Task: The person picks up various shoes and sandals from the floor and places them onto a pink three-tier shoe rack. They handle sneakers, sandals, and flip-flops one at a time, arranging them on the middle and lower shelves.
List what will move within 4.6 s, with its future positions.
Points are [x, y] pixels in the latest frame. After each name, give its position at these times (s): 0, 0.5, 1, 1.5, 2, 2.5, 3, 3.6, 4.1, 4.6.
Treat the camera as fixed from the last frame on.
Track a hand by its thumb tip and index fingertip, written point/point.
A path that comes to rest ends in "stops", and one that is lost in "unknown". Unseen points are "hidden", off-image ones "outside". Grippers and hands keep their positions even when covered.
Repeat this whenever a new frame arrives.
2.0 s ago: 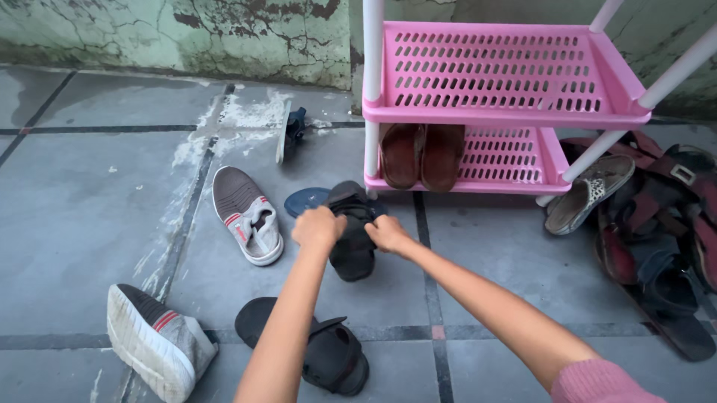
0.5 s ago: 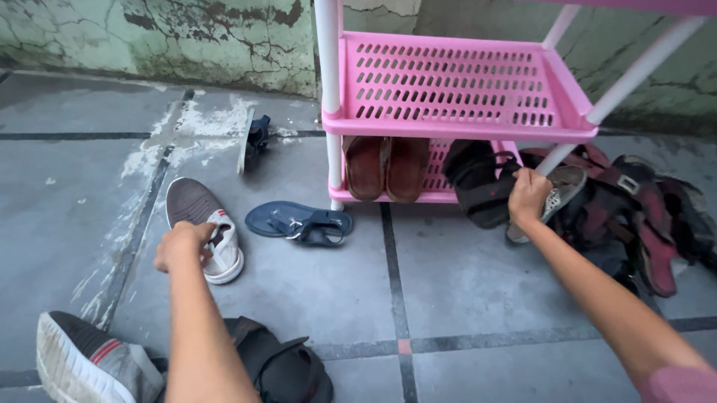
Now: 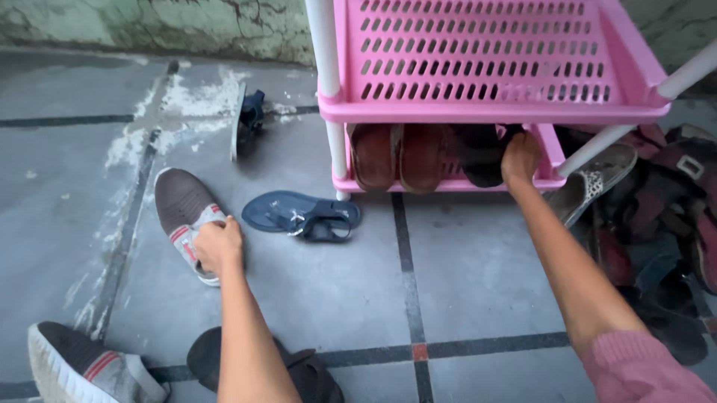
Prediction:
black strap sandal: [274, 369] [274, 369] [274, 369] [288, 371] [279, 278] [332, 236] [432, 229] [567, 181] [572, 183] [566, 180]
left hand: [230, 219]/[221, 227] [192, 229]/[183, 236] [156, 253]/[155, 259] [245, 282]/[239, 286] [215, 247]/[208, 257] [313, 281]/[298, 267] [415, 270]/[394, 261] [316, 260]/[295, 252] [321, 257]/[301, 247] [364, 226]/[361, 211]
right hand: [520, 128]/[514, 139] [501, 145]/[514, 142] [295, 379]/[317, 342] [310, 359]/[320, 351] [320, 303]/[328, 301] [365, 277]/[368, 276] [478, 262]/[483, 261] [613, 188]/[625, 191] [630, 198]/[633, 206] [607, 187]/[612, 198]

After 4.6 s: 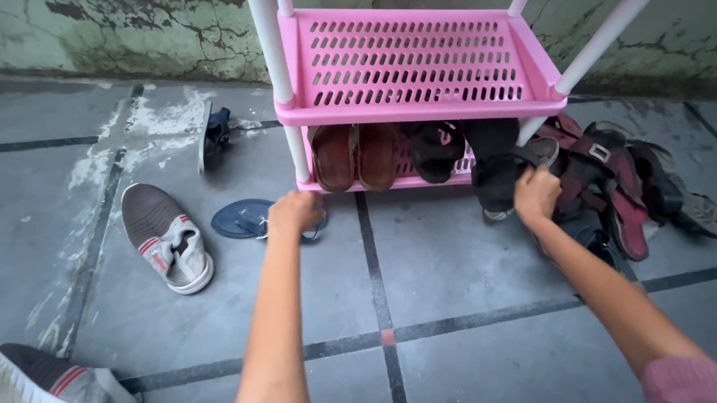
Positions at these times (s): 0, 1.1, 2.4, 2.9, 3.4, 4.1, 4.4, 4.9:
black strap sandal: [496, 163] [466, 150] stops
gray sneaker with red stripes: [166, 238] [166, 238] [166, 238] [166, 238] [166, 238] [164, 235] [163, 235] [171, 221]
left hand: [322, 216]/[319, 203] [313, 192]/[313, 191] [161, 240]/[160, 237] [158, 259]/[159, 257] [164, 266]/[169, 258] [197, 269]/[181, 243] [192, 266]/[184, 251] [171, 256]/[173, 240]
right hand: [529, 167]/[535, 176] [483, 127]/[489, 145] [349, 239]/[349, 217] [342, 256]/[341, 234] [348, 245]/[349, 225] [312, 249]/[310, 234] [297, 267]/[294, 251] [301, 257]/[300, 241]

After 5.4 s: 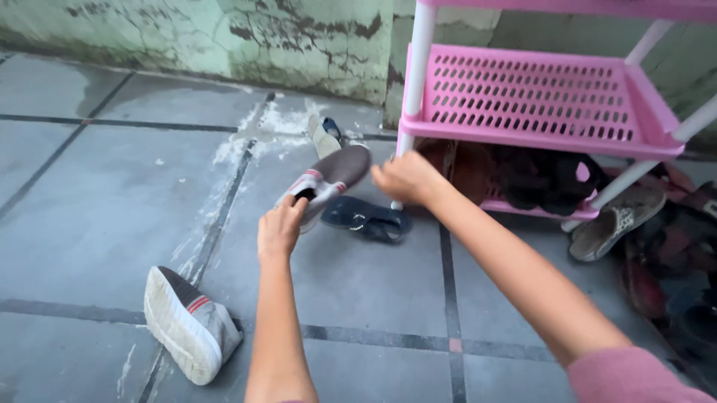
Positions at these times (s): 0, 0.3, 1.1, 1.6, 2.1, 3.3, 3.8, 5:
gray sneaker with red stripes: [323, 185] [336, 186] [338, 203] [345, 246] [374, 230] [396, 232] [421, 220] [478, 100]
left hand: [293, 213]/[302, 204] [304, 207]/[313, 200] [313, 232]/[318, 229] [309, 233]/[310, 233] [334, 224]/[338, 215] [363, 224]/[365, 227] [377, 217]/[382, 217] [461, 188]/[492, 163]
right hand: [377, 180]/[386, 172] [372, 178]/[379, 171] [341, 214]/[355, 210] [340, 237]/[353, 222] [368, 220]/[380, 215] [414, 212]/[414, 205] [438, 202]/[437, 199] [506, 90]/[502, 92]

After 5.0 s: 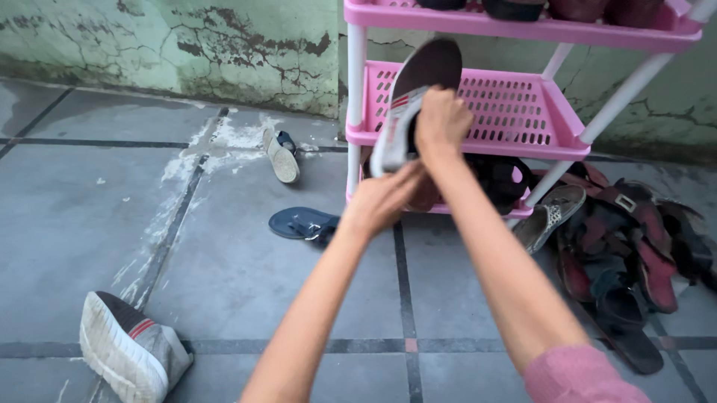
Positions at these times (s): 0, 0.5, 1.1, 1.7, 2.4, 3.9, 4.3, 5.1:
gray sneaker with red stripes: [412, 107] [403, 98] [394, 103] [385, 86] [383, 88] [380, 76] stops
gray sneaker with red stripes: [132, 347] [132, 347] [132, 347] [132, 347] [132, 347] [115, 345] [108, 347] [284, 192]
left hand: [401, 191]/[427, 166] [410, 179]/[433, 148] [402, 168]/[406, 139] [382, 151]/[381, 117] [238, 212]/[237, 215] [173, 341]/[173, 336] [149, 330]/[152, 332] [268, 197]/[259, 197]
right hand: [438, 98]/[435, 101] [424, 88]/[425, 76] [431, 81]/[447, 101] [404, 124]/[415, 96] [408, 111]/[427, 90] [411, 121]/[425, 110] [409, 121]/[424, 109] [345, 157]/[345, 144]

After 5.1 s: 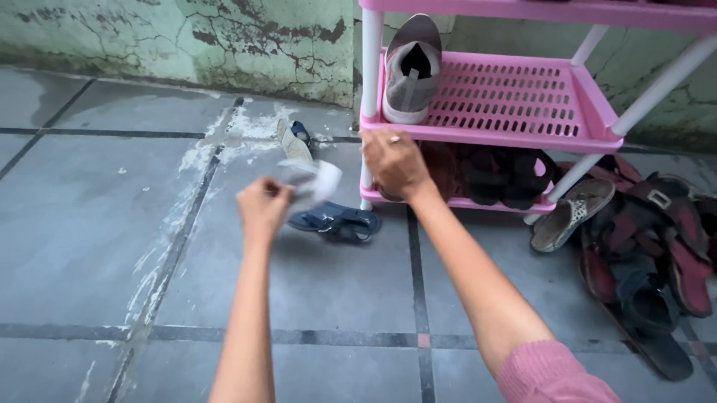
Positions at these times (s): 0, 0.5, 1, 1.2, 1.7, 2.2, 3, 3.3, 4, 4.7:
gray sneaker with red stripes: [305, 184] [320, 244] [318, 247] [318, 246] [315, 241] [335, 216] [424, 114] [471, 109] [466, 74] [461, 80]
left hand: [289, 188]/[279, 188] [307, 260]/[305, 247] [305, 254]/[303, 248] [308, 271]/[296, 241] [307, 229]/[307, 226] [330, 203]/[317, 206] [320, 193]/[299, 211] [322, 192]/[300, 210] [321, 202]/[301, 220] [318, 201]/[298, 222]
right hand: [365, 149]/[366, 136] [359, 228]/[366, 217] [355, 237]/[361, 227] [352, 243]/[361, 233] [326, 255]/[349, 241] [353, 207]/[356, 208] [475, 134]/[476, 128] [505, 122]/[501, 131] [500, 70]/[498, 74] [453, 119]/[481, 79]

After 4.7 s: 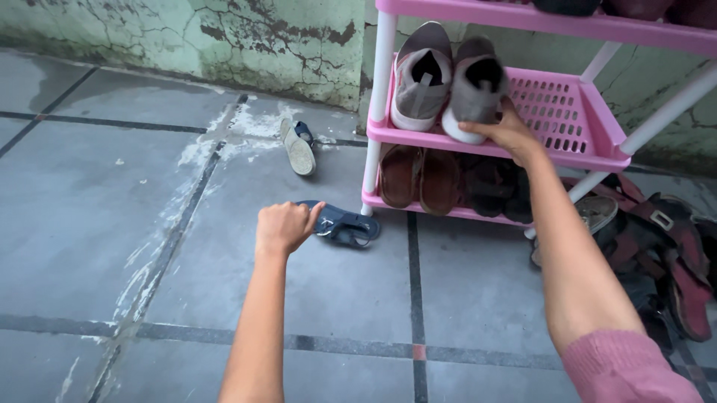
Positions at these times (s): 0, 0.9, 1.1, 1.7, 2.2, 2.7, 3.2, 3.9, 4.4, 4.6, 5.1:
navy blue thong sandal: [335, 225] [335, 225] [335, 225] [335, 225] [335, 225] [328, 207] [329, 205] [358, 195] [459, 131] [523, 115] [574, 126]
left hand: [322, 205]/[300, 224] [318, 213]/[298, 232] [318, 214]/[298, 232] [318, 216]/[299, 232] [315, 220]/[306, 210] [338, 230]/[312, 226] [328, 211]/[315, 195] [357, 203]/[351, 183] [395, 202]/[393, 165] [376, 206]/[377, 169] [360, 210]/[358, 187]
right hand: [464, 128]/[495, 89] [458, 122]/[479, 92] [460, 122]/[480, 92] [463, 128]/[488, 103] [363, 208]/[351, 179] [366, 218]/[367, 216] [359, 233]/[366, 213] [371, 198]/[375, 193] [483, 144]/[481, 132] [540, 134]/[544, 117] [592, 116]/[623, 95]

